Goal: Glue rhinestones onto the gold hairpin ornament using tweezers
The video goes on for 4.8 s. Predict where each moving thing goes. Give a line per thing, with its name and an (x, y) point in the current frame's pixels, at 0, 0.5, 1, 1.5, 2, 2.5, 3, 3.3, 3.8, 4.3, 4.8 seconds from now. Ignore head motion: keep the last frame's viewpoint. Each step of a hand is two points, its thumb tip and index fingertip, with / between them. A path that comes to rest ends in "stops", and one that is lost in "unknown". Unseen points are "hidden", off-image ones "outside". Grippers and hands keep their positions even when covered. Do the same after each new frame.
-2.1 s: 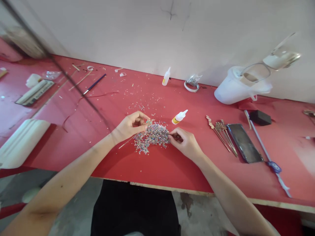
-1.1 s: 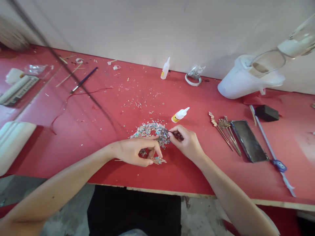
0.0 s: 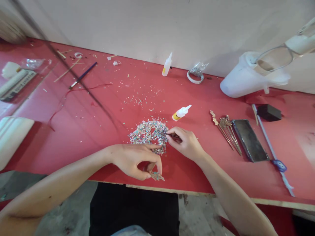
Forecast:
gold hairpin with ornament: (153, 174) (145, 162) (144, 167) (142, 168) (142, 167) (141, 167) (142, 167) (142, 166) (142, 168) (138, 130) (133, 132)
black tweezers: (171, 135) (171, 136) (171, 136) (171, 136) (171, 136) (171, 136) (171, 136) (170, 135) (170, 136) (163, 137) (162, 137)
left hand: (149, 176)/(160, 177) (144, 164)/(152, 163) (141, 170)/(151, 170) (140, 169)/(149, 169) (140, 167)/(149, 168) (139, 166)/(148, 167) (140, 168)/(150, 169) (140, 166)/(150, 167) (140, 169)/(151, 171) (142, 131)/(145, 123) (143, 128)/(144, 122)
right hand: (168, 137)/(168, 136) (168, 137)/(168, 137) (168, 137)/(168, 137) (168, 138)/(168, 137) (168, 137)/(168, 137) (168, 138)/(168, 137) (168, 137)/(167, 137) (168, 137)/(167, 137) (168, 137)/(167, 137) (160, 138)/(158, 138) (159, 136)/(159, 138)

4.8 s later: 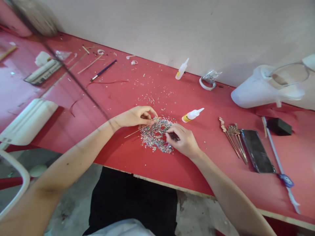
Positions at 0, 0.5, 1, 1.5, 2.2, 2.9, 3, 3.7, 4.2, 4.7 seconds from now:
gold hairpin with ornament: (145, 127) (144, 127) (144, 127) (144, 127) (152, 133) (151, 132) (151, 132) (151, 132) (150, 132) (154, 130)
black tweezers: (171, 135) (169, 135) (169, 136) (169, 134) (176, 129) stops
left hand: (155, 124)/(156, 119) (154, 124)/(156, 119) (154, 125)/(156, 119) (155, 124)/(157, 119) (163, 130)/(168, 118) (162, 129)/(165, 125) (163, 129)/(164, 126) (165, 128)/(163, 126) (165, 128)/(163, 127) (162, 126)/(164, 124)
right hand: (168, 134)/(168, 136) (166, 134)/(165, 136) (166, 134)/(165, 136) (166, 133)/(166, 135) (174, 128)/(175, 132) stops

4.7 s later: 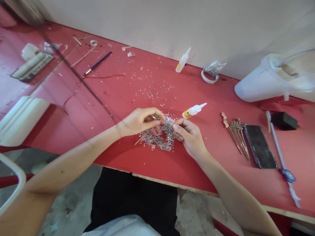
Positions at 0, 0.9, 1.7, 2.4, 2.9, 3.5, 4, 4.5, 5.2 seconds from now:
gold hairpin with ornament: (153, 128) (161, 131) (162, 131) stops
left hand: (161, 123)/(163, 121) (161, 127)/(166, 114) (161, 127)/(166, 114) (161, 127)/(167, 115) (161, 127)/(167, 115) (159, 122)/(167, 116) stops

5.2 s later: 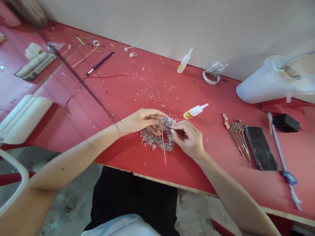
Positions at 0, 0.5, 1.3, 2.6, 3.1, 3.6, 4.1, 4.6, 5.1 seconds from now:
left hand: (160, 122)/(168, 118) (161, 122)/(165, 119) stops

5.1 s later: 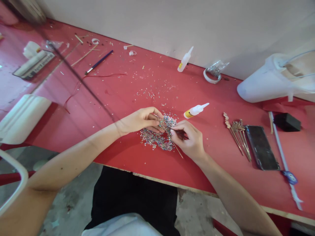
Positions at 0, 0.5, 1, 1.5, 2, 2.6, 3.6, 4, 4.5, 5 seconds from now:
white glue bottle with yellow label: (195, 110) (195, 110) (195, 110) (195, 110) (195, 110) (195, 118) (190, 127) (187, 131) stops
left hand: (162, 124)/(162, 119) (161, 124)/(161, 119) (161, 124)/(161, 120) (160, 122)/(160, 118) (157, 115)/(158, 111) (157, 117)/(162, 115) (163, 128)/(168, 126) stops
right hand: (173, 132)/(172, 131) (172, 133)/(171, 132) (172, 134)/(171, 133) (172, 128)/(171, 126) (203, 118)/(203, 122) (193, 121)/(194, 109) (189, 124)/(185, 123) (184, 127)/(182, 125) (182, 128)/(181, 127) (182, 129)/(181, 127)

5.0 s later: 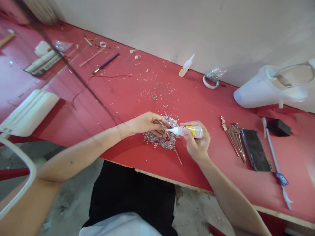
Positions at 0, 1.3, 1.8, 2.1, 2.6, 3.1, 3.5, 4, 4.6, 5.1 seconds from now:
white glue bottle with yellow label: (187, 131) (186, 131) (186, 131) (187, 130) (187, 131) (188, 131) (187, 131) (187, 131) (204, 113) (201, 113)
right hand: (182, 128)/(182, 126) (181, 129)/(181, 126) (182, 128)/(182, 126) (183, 127)/(183, 126) (183, 128)/(183, 126) (185, 128)/(183, 126) (183, 128)/(182, 126) (184, 128)/(182, 126) (201, 119)/(207, 113) (193, 114)/(201, 107)

